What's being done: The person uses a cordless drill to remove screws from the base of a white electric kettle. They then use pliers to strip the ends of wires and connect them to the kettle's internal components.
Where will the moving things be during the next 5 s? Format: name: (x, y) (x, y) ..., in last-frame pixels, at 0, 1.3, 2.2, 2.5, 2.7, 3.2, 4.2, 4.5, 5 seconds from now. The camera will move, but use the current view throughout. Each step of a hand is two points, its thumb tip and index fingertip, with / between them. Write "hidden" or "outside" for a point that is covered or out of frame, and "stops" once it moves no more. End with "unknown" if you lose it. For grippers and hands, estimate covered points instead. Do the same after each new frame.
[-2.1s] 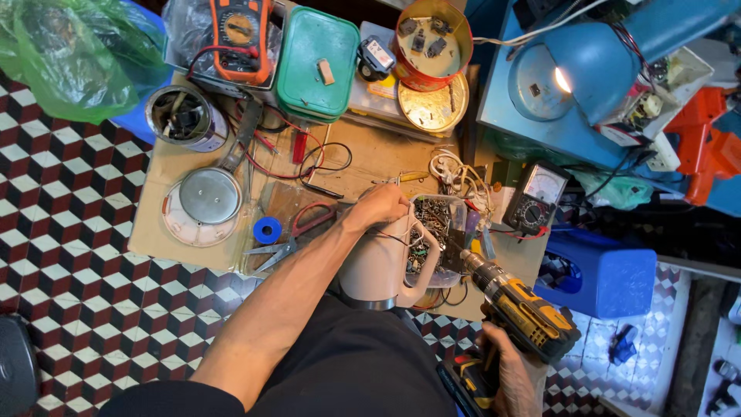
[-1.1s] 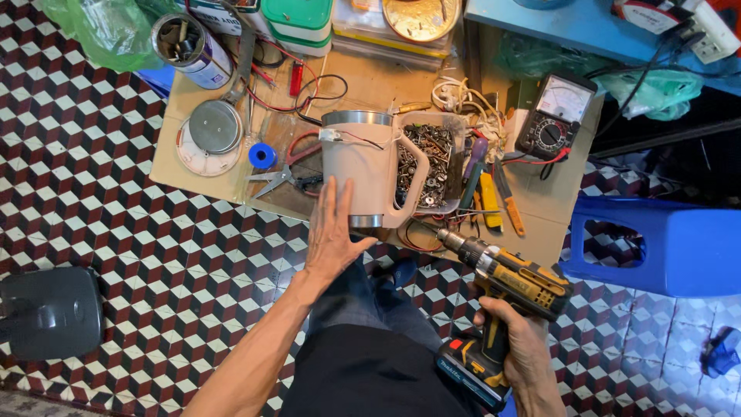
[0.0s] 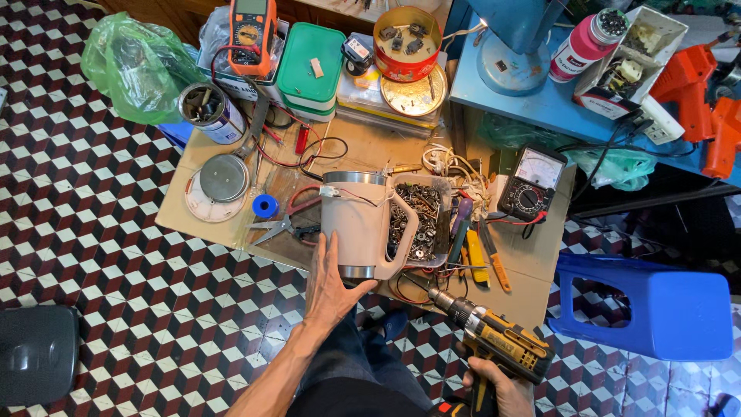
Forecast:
white electric kettle: (357, 226) (328, 193) (334, 109) (353, 119) (367, 124) (319, 112) (300, 100) stops
yellow and black cordless drill: (500, 344) (497, 283) (508, 136) (533, 116) (528, 109) (460, 92) (378, 107) (371, 104) (340, 72)
left hand: (374, 286)/(331, 230) (281, 174)/(303, 151) (374, 131)/(350, 114) (374, 126)/(365, 123) (371, 109)/(368, 105) (322, 79)/(316, 81) (299, 79)/(292, 66) (299, 81)/(294, 67) (302, 88)/(295, 75)
right hand: (473, 360)/(478, 344) (466, 303)/(470, 282) (487, 152)/(484, 153) (518, 135)/(512, 134) (510, 129)/(506, 128) (429, 113)/(434, 107) (389, 110)/(386, 115) (355, 125)/(367, 116) (344, 94)/(354, 44)

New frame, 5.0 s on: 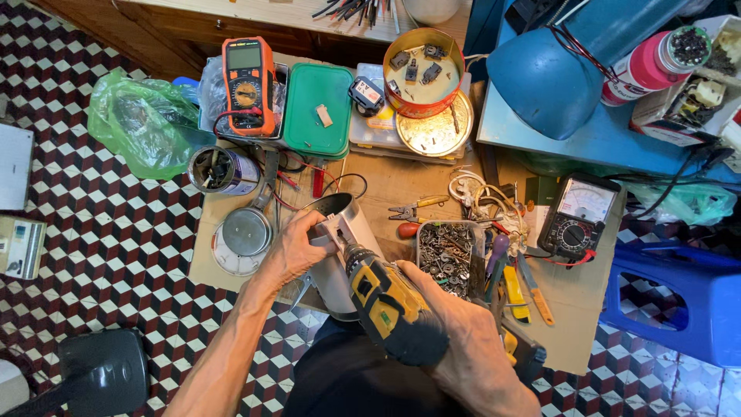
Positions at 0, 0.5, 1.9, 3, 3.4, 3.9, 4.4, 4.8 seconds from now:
white electric kettle: (338, 257) (337, 261) (339, 261) (349, 257) (353, 260) (351, 264) (372, 284) (379, 296)
yellow and black cordless drill: (394, 310) (407, 313) (395, 331) (451, 267) (474, 248) (457, 245) (533, 366) (514, 392)
left hand: (338, 246)/(327, 226) (338, 253)/(328, 231) (348, 254)/(336, 228) (343, 231)/(345, 203) (351, 218)/(344, 200) (349, 228)/(342, 212) (364, 246)/(357, 236) (367, 259)/(363, 245)
right hand: (403, 342)/(407, 262) (400, 334)/(406, 270) (404, 344)/(401, 260) (427, 296)/(429, 262) (443, 271)/(444, 264) (436, 273)/(444, 274) (501, 381)/(506, 379) (493, 415)/(491, 412)

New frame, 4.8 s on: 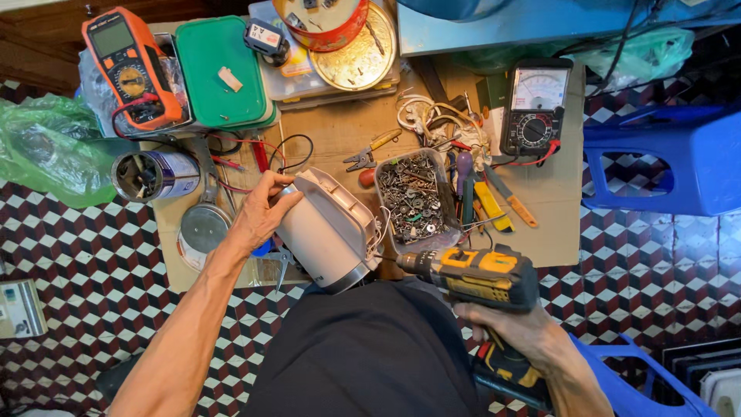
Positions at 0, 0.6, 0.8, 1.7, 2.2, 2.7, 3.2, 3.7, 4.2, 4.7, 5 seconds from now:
white electric kettle: (324, 232) (328, 235) (324, 231) (323, 234) (313, 223) (313, 222) (317, 222) (310, 234) (297, 193) (312, 201) (312, 204)
yellow and black cordless drill: (480, 283) (472, 264) (469, 258) (458, 217) (459, 212) (460, 213) (483, 218) (573, 263) (522, 199) (515, 206) (515, 206)
left hand: (297, 196)/(291, 182) (295, 200)/(285, 184) (293, 196)/(283, 181) (297, 199)/(284, 181) (288, 188)/(276, 172) (289, 187)/(279, 173) (290, 182)/(282, 171) (278, 213)/(284, 218) (304, 239)/(299, 233) (356, 266)/(351, 257) (346, 272)/(346, 259)
right hand: (463, 311)/(463, 309) (464, 291)/(457, 284) (457, 281)/(452, 275) (449, 253)/(433, 227) (433, 234)/(425, 218) (436, 232)/(439, 227) (458, 239)/(459, 234) (551, 255)/(555, 235) (513, 169)/(503, 162) (376, 191)/(389, 190) (361, 187)/(373, 170)

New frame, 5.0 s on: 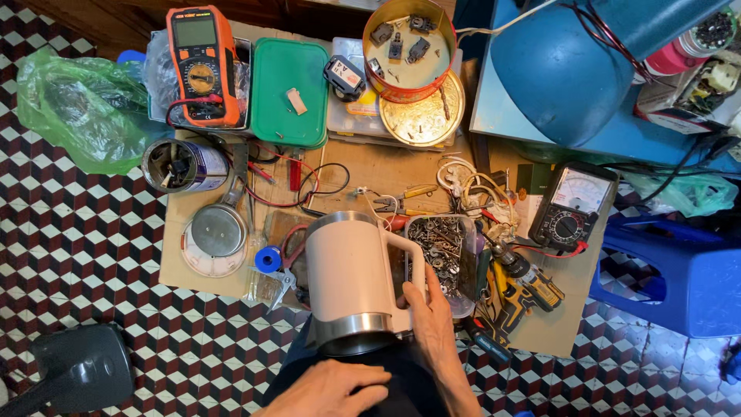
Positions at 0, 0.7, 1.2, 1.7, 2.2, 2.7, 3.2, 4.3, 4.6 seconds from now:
white electric kettle: (352, 281) (347, 310) (350, 308) (353, 321) (364, 334) (362, 341) (351, 332) (361, 310) (377, 313)
left hand: (378, 377)/(376, 355) (340, 253)/(339, 239) (344, 253)/(345, 244) (347, 268)/(345, 258) (365, 276)/(350, 259) (366, 280)/(352, 264) (347, 272)/(332, 258) (331, 277)/(323, 269) (346, 284)/(332, 264)
right hand: (408, 283)/(419, 261) (404, 296)/(407, 279) (404, 294)/(407, 279) (412, 300)/(405, 286) (516, 382)/(514, 345) (421, 328)/(435, 296) (403, 342)/(397, 328) (530, 349)/(549, 349) (516, 325)/(534, 325)

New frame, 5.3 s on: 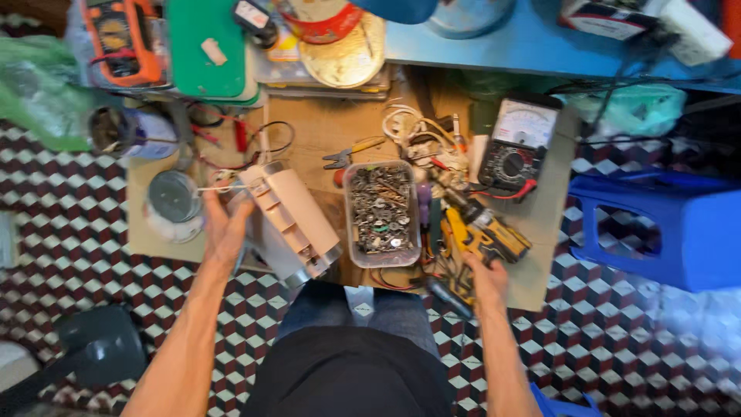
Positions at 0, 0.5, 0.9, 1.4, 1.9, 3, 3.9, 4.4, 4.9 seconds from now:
yellow and black cordless drill: (486, 237) (554, 311) (445, 311) (415, 290) (420, 290) (391, 255) (398, 264) (483, 217) (443, 198)
left hand: (253, 196)/(228, 175) (275, 200)/(225, 171) (267, 204)/(219, 187) (259, 209)/(210, 194) (258, 209)/(217, 194) (261, 209)/(217, 194) (261, 204)/(218, 192) (274, 203)/(224, 175) (276, 203)/(227, 178)
right hand: (465, 247)/(472, 245) (503, 327)/(507, 302) (407, 359)/(414, 316) (370, 328)/(381, 288) (373, 328)/(384, 289) (366, 291)/(367, 257) (357, 312)/(364, 274) (429, 242)/(434, 232) (395, 211)/(397, 203)

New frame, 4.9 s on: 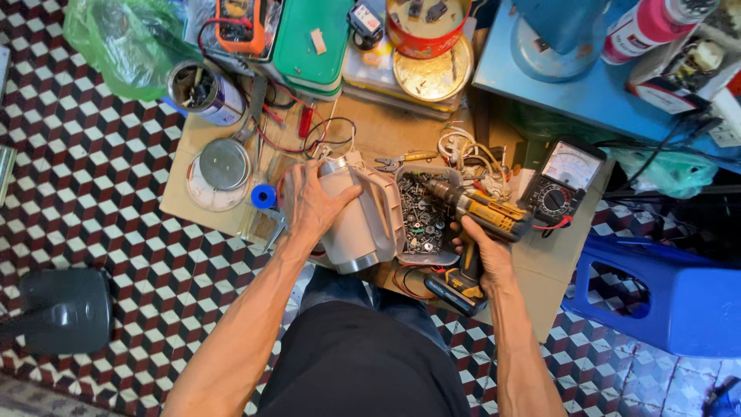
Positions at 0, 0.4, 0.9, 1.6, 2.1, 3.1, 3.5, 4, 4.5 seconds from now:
white electric kettle: (353, 215) (341, 213) (334, 207) (314, 194) (315, 195) (325, 214) (342, 203) (320, 214) (297, 222)
yellow and black cordless drill: (484, 222) (513, 282) (498, 269) stops
purple-handled screwdriver: (461, 213) (461, 213) (461, 213) (461, 213) (461, 213) (461, 213) (453, 209) (445, 274) (350, 283)
left hand: (358, 190)/(319, 158) (343, 186)/(307, 157) (321, 164)/(310, 153) (325, 147)/(321, 150) (327, 151)/(328, 149) (301, 167)/(305, 168) (320, 158)/(321, 160) (293, 166)/(297, 167) (275, 169)/(273, 172)
right hand: (464, 219)/(462, 214) (511, 277)/(506, 265) (457, 250)/(474, 247) (349, 167)/(366, 162) (347, 166)/(367, 161) (466, 236)/(472, 228) (461, 205)/(470, 208) (440, 275)/(418, 278) (322, 286)/(335, 275)

